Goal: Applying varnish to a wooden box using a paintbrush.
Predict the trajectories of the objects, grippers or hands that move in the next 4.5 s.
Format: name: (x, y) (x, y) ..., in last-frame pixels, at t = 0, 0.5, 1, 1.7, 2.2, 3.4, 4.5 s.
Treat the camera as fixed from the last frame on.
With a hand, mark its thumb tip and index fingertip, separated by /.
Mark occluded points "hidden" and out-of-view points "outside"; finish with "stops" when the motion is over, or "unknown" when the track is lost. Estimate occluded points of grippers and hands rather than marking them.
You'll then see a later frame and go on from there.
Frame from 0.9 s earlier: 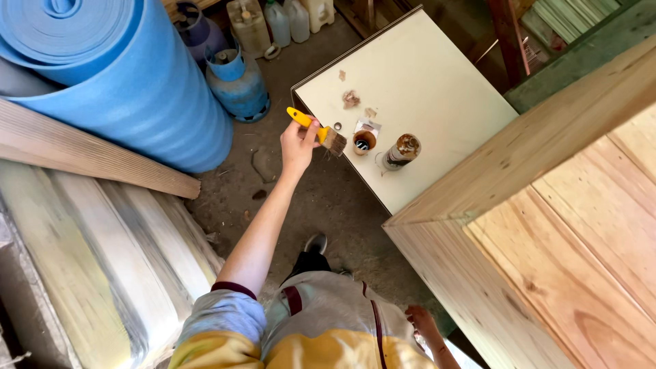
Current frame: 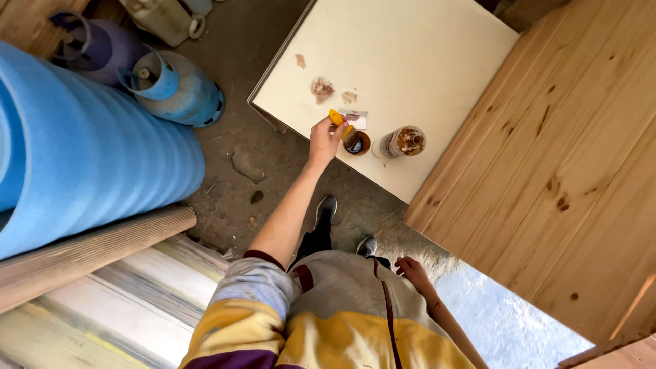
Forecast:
yellow-handled paintbrush: (344, 127) (348, 124) (342, 121) (343, 125) (347, 130) (343, 130) (322, 120)
left hand: (347, 121)/(346, 119) (354, 123)/(353, 120) (347, 120)/(347, 118) (348, 125)/(348, 122) (349, 129)/(350, 125) (347, 133)/(350, 128) (318, 109)/(319, 105)
right hand: (395, 256)/(393, 263) (372, 221)/(373, 219) (341, 151)/(370, 125) (337, 151)/(358, 126) (337, 151)/(357, 126) (339, 151)/(358, 124) (345, 178)/(382, 145)

